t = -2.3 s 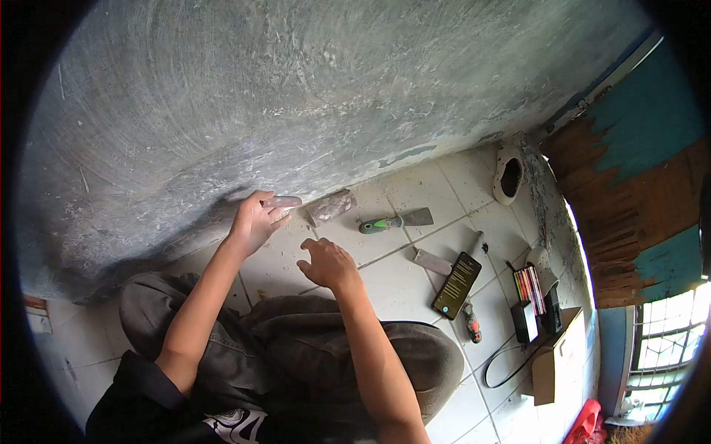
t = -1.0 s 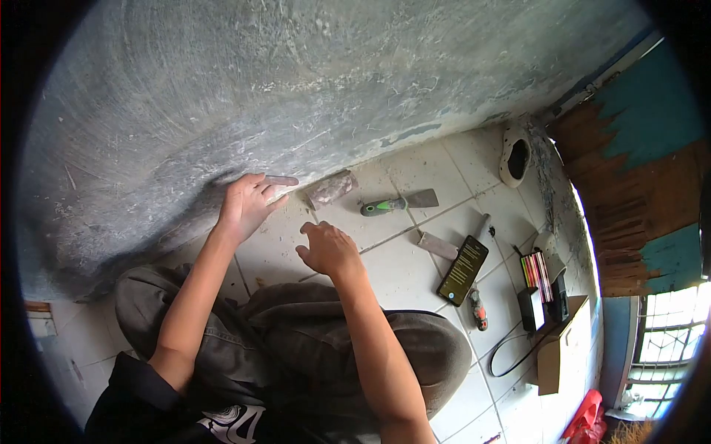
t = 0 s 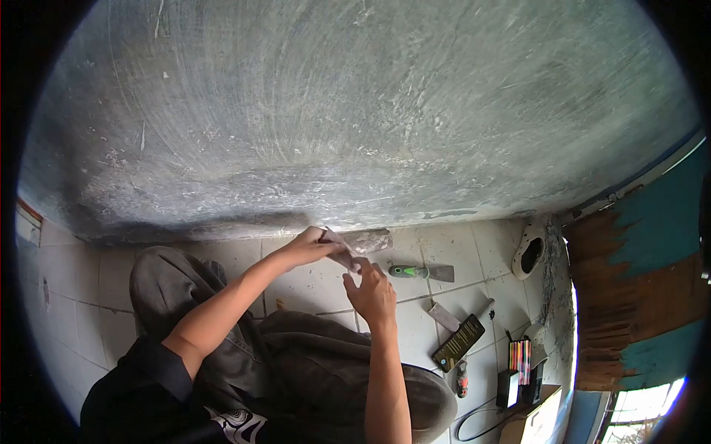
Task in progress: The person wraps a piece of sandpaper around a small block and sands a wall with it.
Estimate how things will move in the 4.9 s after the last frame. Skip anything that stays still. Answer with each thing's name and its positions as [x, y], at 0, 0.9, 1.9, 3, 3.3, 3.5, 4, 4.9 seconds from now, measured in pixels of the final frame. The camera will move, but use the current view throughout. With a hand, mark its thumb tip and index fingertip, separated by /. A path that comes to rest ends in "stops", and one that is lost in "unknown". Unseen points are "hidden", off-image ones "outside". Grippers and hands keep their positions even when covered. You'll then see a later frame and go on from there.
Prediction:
folded brown sandpaper: [339, 250] [343, 256] [345, 256] [347, 255] [360, 257] [361, 256] [348, 246] [321, 215]
left hand: [344, 251]/[344, 250] [346, 270]/[350, 262] [351, 270]/[351, 263] [348, 266]/[351, 256] [347, 252]/[348, 249] [349, 248]/[349, 248] [339, 227]/[343, 231] [314, 207]/[330, 218]
right hand: [345, 279]/[356, 263] [348, 273]/[358, 259] [346, 270]/[360, 262] [351, 268]/[366, 263] [371, 267]/[380, 260] [374, 265]/[379, 257] [344, 262]/[367, 248] [354, 260]/[375, 233]

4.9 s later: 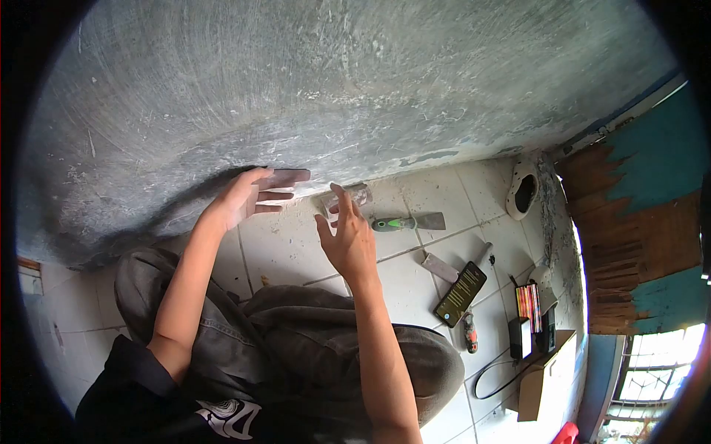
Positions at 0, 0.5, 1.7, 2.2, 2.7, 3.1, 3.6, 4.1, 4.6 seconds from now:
folded brown sandpaper: [282, 178] [289, 176] [295, 177] [293, 178] [294, 178] [294, 178] [296, 181] stops
left hand: [272, 170]/[293, 179] [278, 165]/[309, 176] [282, 169]/[312, 177] [281, 170]/[307, 176] [280, 170]/[299, 176] [280, 170]/[303, 175] [285, 172]/[309, 178] stops
right hand: [322, 217]/[340, 185] [319, 224]/[331, 193] [312, 256]/[321, 237] stops

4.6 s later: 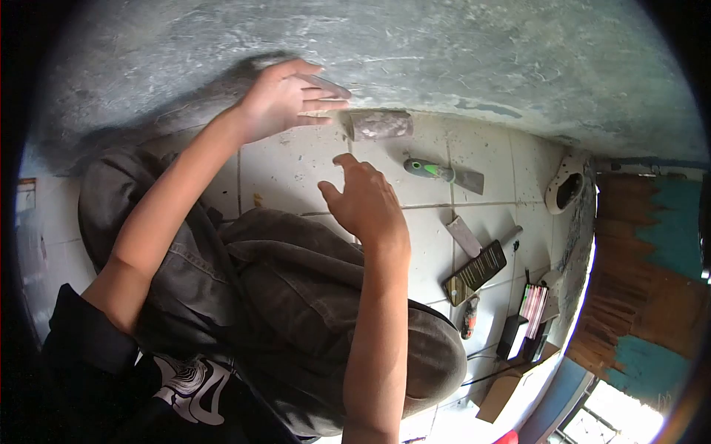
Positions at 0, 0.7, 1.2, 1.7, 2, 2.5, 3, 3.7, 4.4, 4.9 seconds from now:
folded brown sandpaper: [322, 84] [319, 87] [314, 69] [323, 83] [326, 107] [332, 131] [339, 126] [341, 120] stops
left hand: [315, 63]/[341, 86] [318, 66]/[345, 93] [299, 40]/[342, 80] [314, 64]/[335, 86] [322, 98]/[330, 112] [335, 151]/[341, 151] [340, 147]/[349, 146] [343, 141]/[351, 140] [342, 143]/[349, 141] [346, 138]/[352, 141]
right hand: [326, 187]/[345, 165] [327, 186]/[345, 165] [325, 186]/[343, 169] [339, 181]/[339, 171] [353, 165]/[362, 141] [340, 159]/[354, 141] [346, 157]/[366, 134] [343, 157]/[369, 127] [350, 156]/[374, 121] [352, 151]/[374, 113]

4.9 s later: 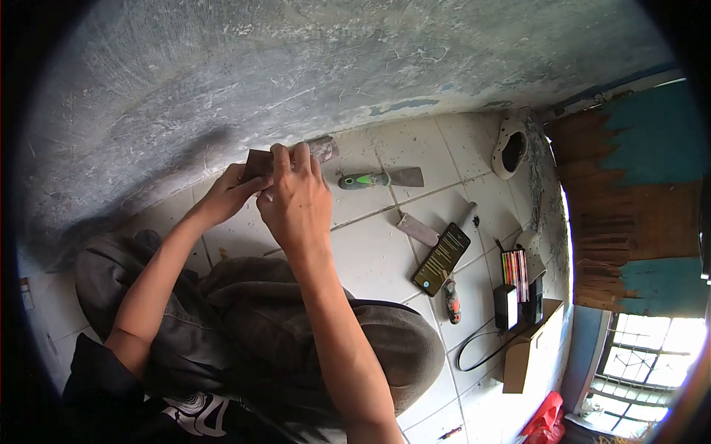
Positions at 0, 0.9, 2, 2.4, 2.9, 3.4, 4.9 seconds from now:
left hand: [267, 181]/[276, 180] [273, 178]/[278, 177] [273, 178]/[280, 166] [272, 169]/[278, 161] [268, 169]/[274, 164] [269, 174]/[276, 170] [273, 176]/[280, 171]
right hand: [274, 190]/[279, 153] [277, 191]/[284, 159] [275, 187]/[285, 154] [270, 185]/[283, 145] [261, 184]/[280, 145] [266, 186]/[281, 149] [266, 189]/[289, 154]

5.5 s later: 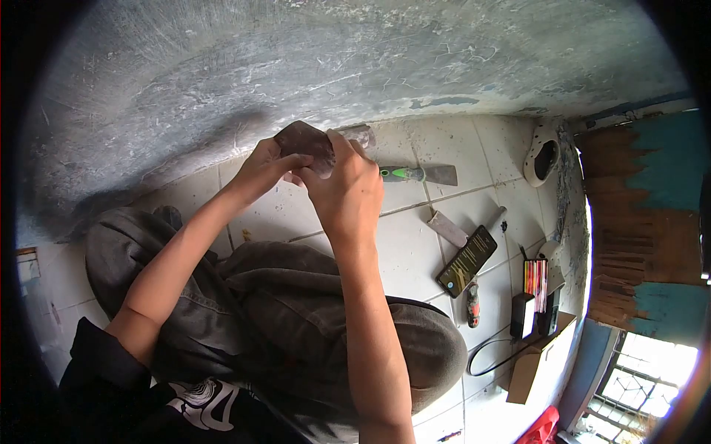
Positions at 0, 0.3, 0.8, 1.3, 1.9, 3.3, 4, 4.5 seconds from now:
folded brown sandpaper: [304, 145] [305, 145] [307, 144] [307, 144] [305, 143] [304, 143] [303, 144] [287, 203]
left hand: [311, 157]/[316, 157] [308, 152]/[319, 152] [306, 150]/[318, 156] [302, 148]/[315, 154] [301, 148]/[314, 153] [303, 151]/[316, 152] [305, 150]/[318, 153] [289, 219]/[279, 214]
right hand: [309, 171]/[336, 135] [312, 165]/[334, 135] [310, 163]/[333, 130] [314, 163]/[333, 130] [311, 163]/[332, 130] [309, 166]/[330, 129] [307, 166]/[329, 129] [290, 213]/[311, 176]

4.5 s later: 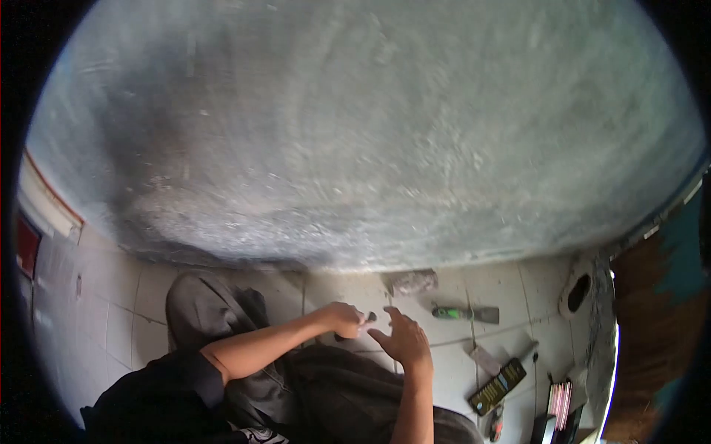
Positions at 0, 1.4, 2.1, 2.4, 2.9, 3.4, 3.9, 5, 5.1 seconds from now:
folded brown sandpaper: [362, 322] [378, 320] [379, 322] [381, 322] [382, 312] [384, 295] [373, 261] stops
left hand: [361, 334]/[353, 329] [358, 328]/[360, 314] [359, 323]/[361, 311] [361, 320]/[361, 308] [363, 306]/[362, 298] [374, 295]/[385, 302] [362, 248]/[370, 257] [361, 241]/[377, 252] [361, 241]/[377, 252]
right hand: [368, 331]/[389, 308] [391, 326]/[402, 326] [389, 330]/[403, 332] [395, 330]/[408, 333] [394, 325]/[409, 330] [399, 304]/[398, 312] [374, 320]/[387, 319] stops

